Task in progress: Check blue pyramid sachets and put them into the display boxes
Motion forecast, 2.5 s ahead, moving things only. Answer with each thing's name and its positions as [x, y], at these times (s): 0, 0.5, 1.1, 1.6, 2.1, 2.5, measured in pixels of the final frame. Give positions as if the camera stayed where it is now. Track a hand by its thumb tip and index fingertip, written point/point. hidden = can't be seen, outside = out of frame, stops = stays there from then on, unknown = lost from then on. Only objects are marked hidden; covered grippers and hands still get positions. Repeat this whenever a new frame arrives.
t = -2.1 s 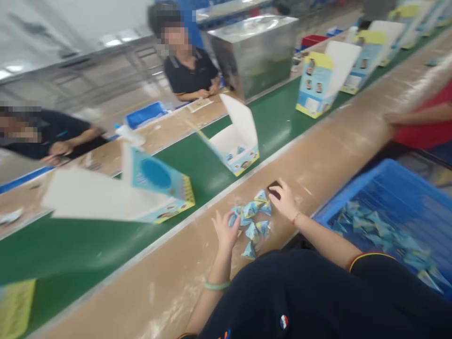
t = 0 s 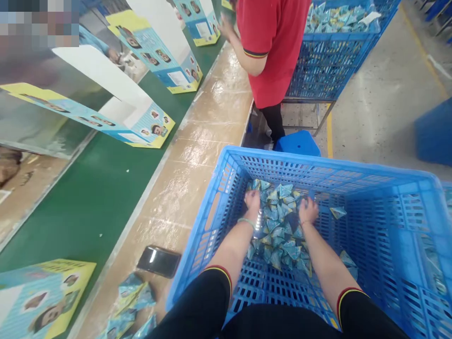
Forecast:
bunch of blue pyramid sachets: hidden [274, 195] [268, 197] [254, 226] hidden hidden
left hand: [261, 189]/[260, 189] [266, 191]/[265, 189] [264, 200]/[264, 199] [253, 224]/[249, 218] unknown
right hand: [303, 201]/[307, 199] [284, 192]/[289, 188] [266, 202]/[271, 199] [258, 228]/[268, 212] unknown

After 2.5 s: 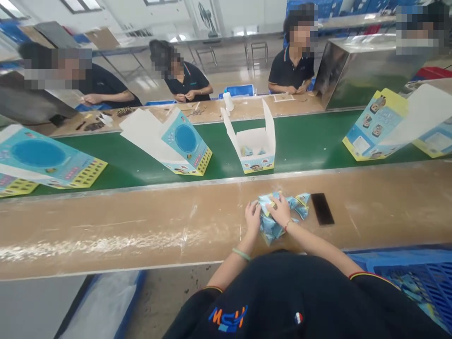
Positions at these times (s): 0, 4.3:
right hand: [266, 206]/[269, 199] [193, 205]/[200, 195]

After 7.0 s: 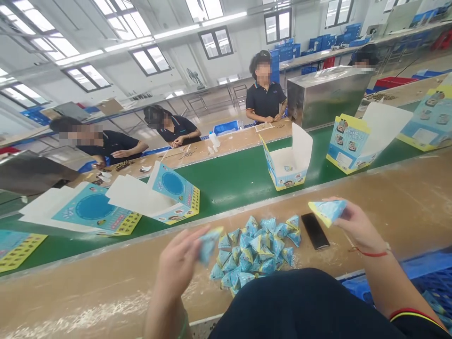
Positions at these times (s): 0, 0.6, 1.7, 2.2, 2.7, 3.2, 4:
blue pyramid sachet: [208, 245] [154, 281] [210, 206] [195, 187] [210, 178] [218, 174] hidden
blue pyramid sachet: [328, 211] [290, 211] [273, 186] [245, 167] [242, 164] [238, 172] hidden
left hand: [186, 255]/[198, 243] [184, 237]/[198, 232] [207, 203]/[215, 197] [196, 175]/[201, 174] unknown
right hand: [329, 221]/[326, 204] [296, 211]/[297, 210] [281, 180]/[283, 186] [248, 162]/[249, 165] [244, 161]/[245, 164] [239, 170]/[241, 172] [216, 234]/[219, 228]

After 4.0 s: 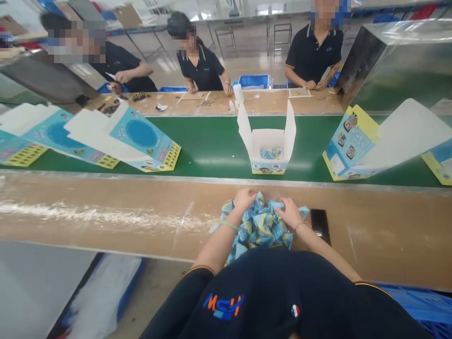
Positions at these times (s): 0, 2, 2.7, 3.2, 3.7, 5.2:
blue pyramid sachet: hidden [223, 279] [272, 304] [319, 328] [341, 210] hidden
blue pyramid sachet: hidden [421, 261] [422, 255] outside [429, 239] hidden
left hand: [256, 193]/[254, 191] [225, 281]/[230, 267] unknown
right hand: [278, 206]/[279, 200] outside/[437, 289] [451, 266]/[448, 278] outside [449, 242]/[440, 250] [358, 214]/[356, 209]

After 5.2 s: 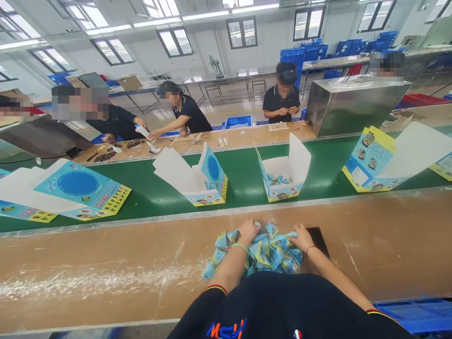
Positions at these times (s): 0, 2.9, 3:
right hand: [292, 236]/[292, 230] [421, 228]/[416, 237] [424, 228]/[419, 236]

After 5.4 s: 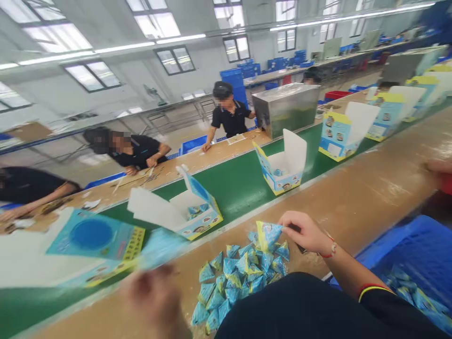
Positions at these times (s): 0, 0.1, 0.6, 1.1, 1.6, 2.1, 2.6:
blue pyramid sachet: [161, 249] [202, 260] [237, 220] [252, 205] [274, 206] [283, 199] hidden
blue pyramid sachet: [268, 234] [266, 239] [276, 234] [292, 217] [292, 215] [300, 202] hidden
left hand: [171, 259]/[177, 262] [178, 257]/[181, 257] [223, 231]/[226, 232] [249, 208]/[246, 214] [277, 204]/[273, 206] [283, 195]/[280, 202] [283, 168]/[281, 169]
right hand: [280, 230]/[282, 235] [278, 231]/[280, 237] [287, 223]/[289, 229] [294, 205]/[296, 210] [299, 207]/[297, 212] [305, 196]/[306, 198] [305, 163]/[302, 163]

